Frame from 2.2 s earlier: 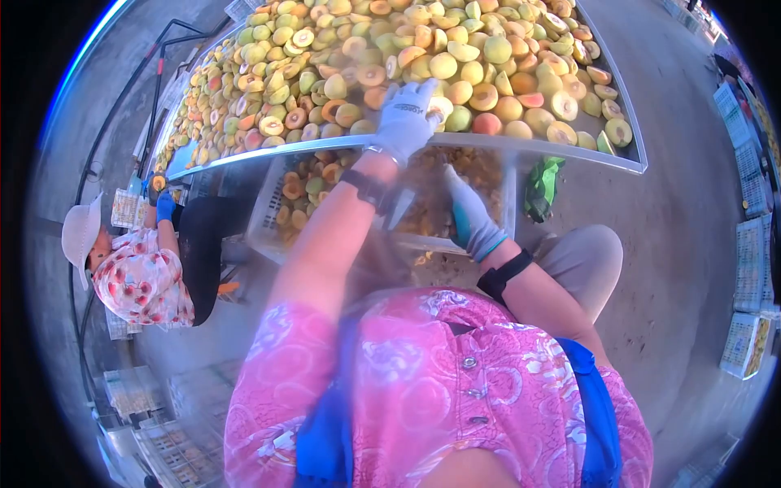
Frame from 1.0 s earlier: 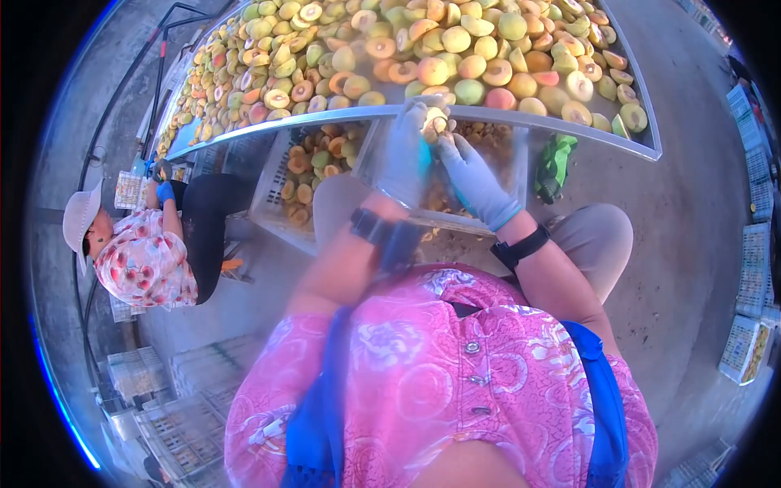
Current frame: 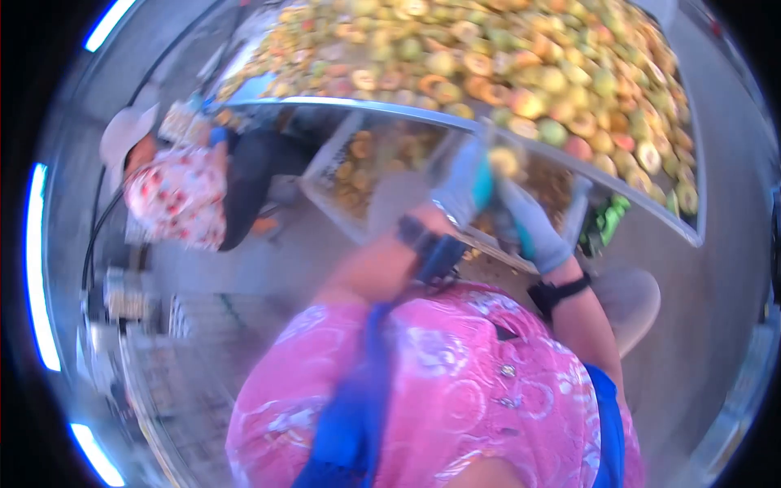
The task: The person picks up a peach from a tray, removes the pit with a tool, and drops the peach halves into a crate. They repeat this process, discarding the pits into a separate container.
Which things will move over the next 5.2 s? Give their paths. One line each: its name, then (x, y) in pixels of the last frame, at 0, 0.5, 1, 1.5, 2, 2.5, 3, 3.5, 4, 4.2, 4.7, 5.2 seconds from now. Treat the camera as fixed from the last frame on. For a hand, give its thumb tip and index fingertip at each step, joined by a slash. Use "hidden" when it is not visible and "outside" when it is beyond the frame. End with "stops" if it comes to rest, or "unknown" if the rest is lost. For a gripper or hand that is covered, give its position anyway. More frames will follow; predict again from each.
metal pitting tool: (499, 177) (476, 186) (484, 178) (525, 171) (527, 160) (528, 157) (518, 159) (524, 155) (511, 163) (503, 169) (504, 166) (503, 182)
yellow peach half: (504, 161) (485, 169) (428, 145) hidden hidden hidden hidden hidden hidden hidden hidden hidden
yellow-orange peach half: (527, 102) (527, 102) (527, 102) (534, 100) (500, 115) (515, 149) (510, 151) (516, 151) (505, 154) (500, 158) (501, 155) (508, 168)
left hand: (485, 125)/(512, 151) (476, 136)/(486, 169) (406, 111)/(435, 114) (540, 116)/(528, 87) (494, 101)/(507, 96) (506, 132)/(528, 134) (501, 131)/(521, 132) (500, 129)/(527, 139) (485, 128)/(512, 136) (485, 132)/(511, 145) (483, 134)/(510, 147) (502, 127)/(520, 168)
right hand: (508, 176)/(492, 188) (479, 188)/(471, 210) (499, 183)/(484, 204) (530, 171)/(517, 191) (530, 171)/(516, 182) (530, 167)/(515, 172) (519, 167)/(501, 168) (525, 168)/(502, 170) (512, 174)/(505, 172) (505, 180)/(503, 175) (507, 178)/(494, 185) (509, 187)/(494, 205)

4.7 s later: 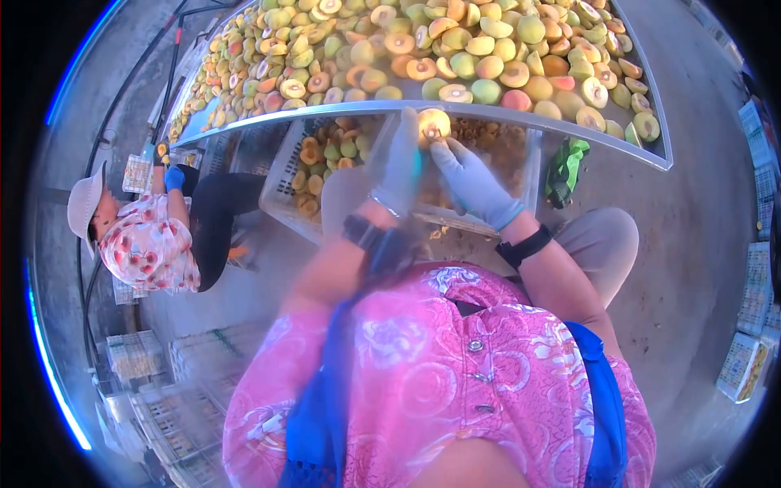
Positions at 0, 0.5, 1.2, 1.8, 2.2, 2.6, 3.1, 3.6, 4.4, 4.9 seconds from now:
metal pitting tool: (433, 135) (435, 152) (423, 154) (445, 138) (451, 127) (464, 118) (452, 127) (448, 135) (442, 145) (429, 155)
yellow-orange peach half: (432, 126) (442, 139) (408, 138) hidden hidden hidden hidden hidden hidden hidden
yellow-orange peach half: (421, 68) (421, 68) (421, 68) (423, 68) (413, 74) (442, 107) (445, 121) (446, 124) (441, 133) (434, 144)
left hand: (404, 110)/(439, 116) (420, 97)/(452, 134) (383, 106)/(425, 123) (419, 68)/(413, 44) (420, 80)/(408, 63) (429, 87)/(453, 86) (430, 102)/(452, 103) (431, 107)/(452, 112) (419, 99)/(450, 123) (418, 102)/(449, 135)
right hand: (437, 147)/(429, 158) (442, 156)/(432, 177) (441, 159)/(433, 186) (457, 141)/(439, 163) (463, 132)/(444, 154) (468, 126)/(449, 146) (456, 132)/(443, 140) (451, 136)/(436, 160) (447, 148)/(438, 170) (441, 159)/(436, 184)

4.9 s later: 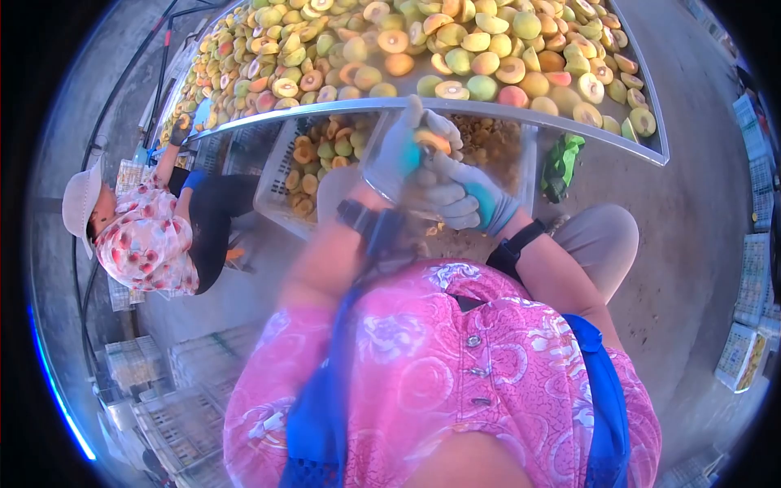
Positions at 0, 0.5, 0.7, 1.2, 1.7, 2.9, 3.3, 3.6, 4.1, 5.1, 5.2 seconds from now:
metal pitting tool: (428, 154) (444, 148) (437, 141) (443, 133) (457, 120) (442, 144) (431, 151) (440, 143) (436, 136) (452, 122) (456, 124)
orange peach half: (398, 63) (398, 63) (398, 63) (406, 58) (437, 114) (444, 131) (436, 138) (390, 124) hidden hidden hidden
orange peach half: (350, 73) (350, 73) (350, 73) (350, 73) (350, 73) (350, 73) (350, 73) (350, 73) (350, 70) (444, 115) (448, 117)
left hand: (416, 100)/(448, 133) (340, 84)/(339, 86) (404, 64)/(383, 56) (413, 70)/(394, 55) (420, 100)/(448, 102) (424, 91)/(456, 123) (416, 96)/(451, 130) (356, 98)/(393, 102) (354, 74)/(334, 71) (422, 98)/(455, 106) (440, 106)/(459, 110)
right hand: (440, 157)/(435, 182) (452, 150)/(439, 169) (451, 145)/(437, 165) (451, 138)/(442, 159) (458, 130)/(444, 139) (448, 152)/(437, 169) (446, 154)/(439, 179) (451, 147)/(441, 170) (448, 143)/(430, 161) (455, 132)/(445, 136) (460, 131)/(448, 132)

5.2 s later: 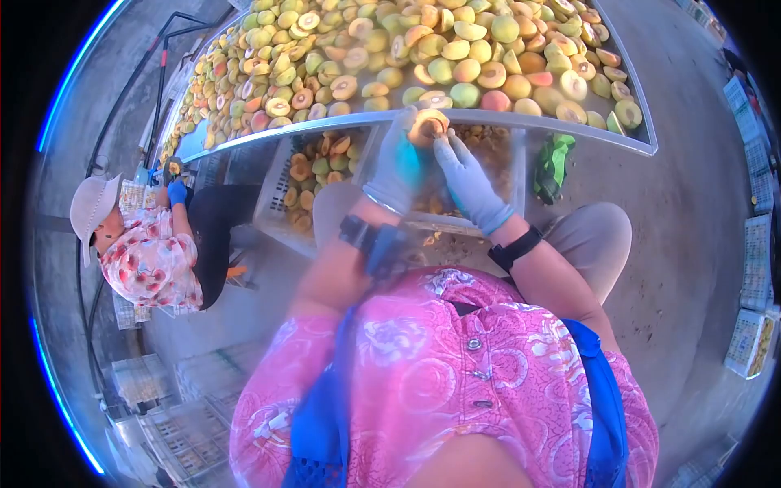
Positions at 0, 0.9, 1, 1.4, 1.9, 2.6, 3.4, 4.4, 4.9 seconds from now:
metal pitting tool: (437, 132) (429, 145) (430, 147) (423, 155) (423, 164) (431, 143) (418, 146) (414, 153) (432, 149)
orange peach half: (428, 126) (430, 133) (434, 135) (430, 144) (429, 153) (353, 131) hidden hidden hidden
yellow peach half: (344, 87) (344, 87) (344, 87) (344, 87) (344, 87) (344, 87) (337, 79) (408, 152) (412, 164)
left hand: (420, 116)/(440, 118) (405, 98)/(440, 121) (406, 100)/(440, 125) (421, 108)/(443, 143) (431, 121)/(442, 151) (347, 115)/(358, 114) (360, 88)/(342, 72) (388, 150)/(407, 134) (386, 153)/(424, 149)
right hand: (441, 138)/(430, 140) (436, 149)/(421, 167) (435, 151)/(422, 170) (433, 159)/(416, 172) (430, 165)/(426, 186) (444, 153)/(433, 171) (425, 152)/(417, 173) (407, 174)/(419, 147) (422, 175)/(427, 155)

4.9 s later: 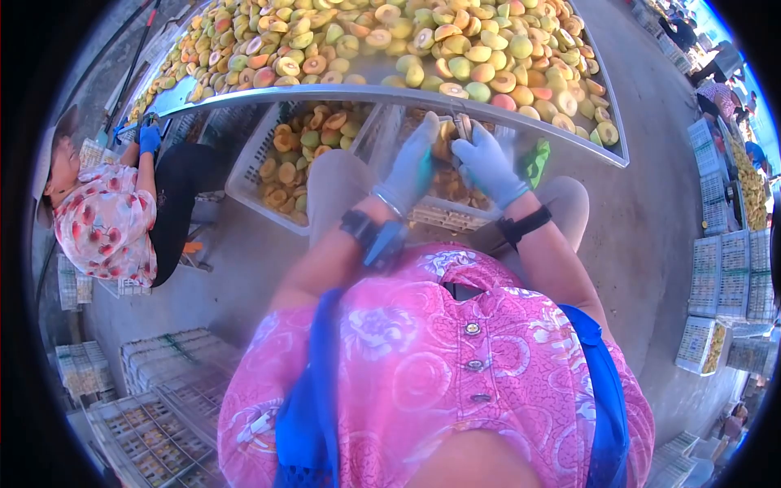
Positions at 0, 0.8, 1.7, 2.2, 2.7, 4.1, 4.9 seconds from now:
metal pitting tool: (463, 127) (432, 135) (430, 128) (431, 140) (428, 152) (465, 128) (441, 109)
yellow peach half: (442, 137) (420, 131) (428, 121) (430, 129) (431, 139) hidden hidden
left hand: (431, 118)/(460, 123) (399, 105)/(433, 116) (406, 104)/(430, 107) (414, 97)/(436, 111) (431, 108)/(447, 132) (385, 82)/(371, 63) (383, 63)/(398, 56)
right hand: (453, 147)/(453, 133) (432, 147)/(434, 141) (434, 134)/(421, 145) (434, 148)/(423, 165) (430, 156)/(416, 173) (471, 133)/(460, 144) (446, 120)/(435, 134)

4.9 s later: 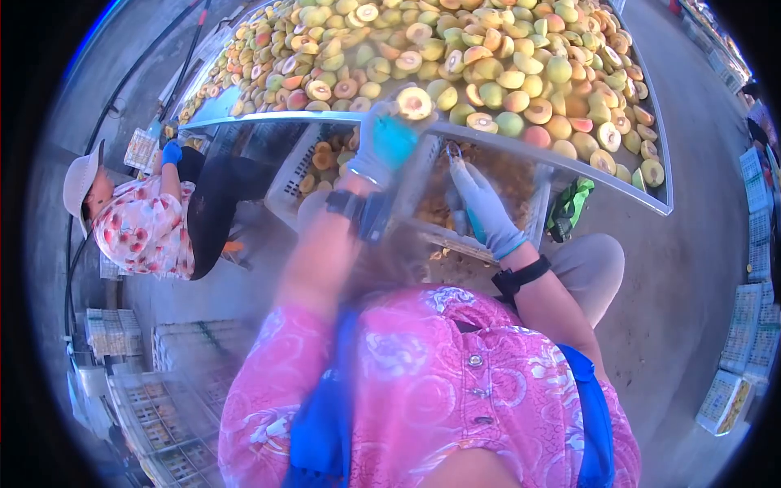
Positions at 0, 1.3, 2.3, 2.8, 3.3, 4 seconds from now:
metal pitting tool: (454, 151) (429, 170) (468, 164) (469, 151) stops
yellow peach half: (414, 104) (428, 159) hidden hidden hidden hidden
yellow peach half: hidden (441, 94) (441, 94) (451, 98) (434, 96) (458, 141)
left hand: (394, 99)/(414, 89) (404, 121)/(441, 147) (363, 112)/(377, 115) (441, 106)/(464, 91) (424, 83)/(436, 87) (442, 137)/(459, 127)
right hand: (457, 165)/(448, 179) (434, 178)/(420, 194) (483, 170)/(461, 186) (477, 159)/(458, 173) (467, 159)/(446, 173) (467, 161)/(451, 174)

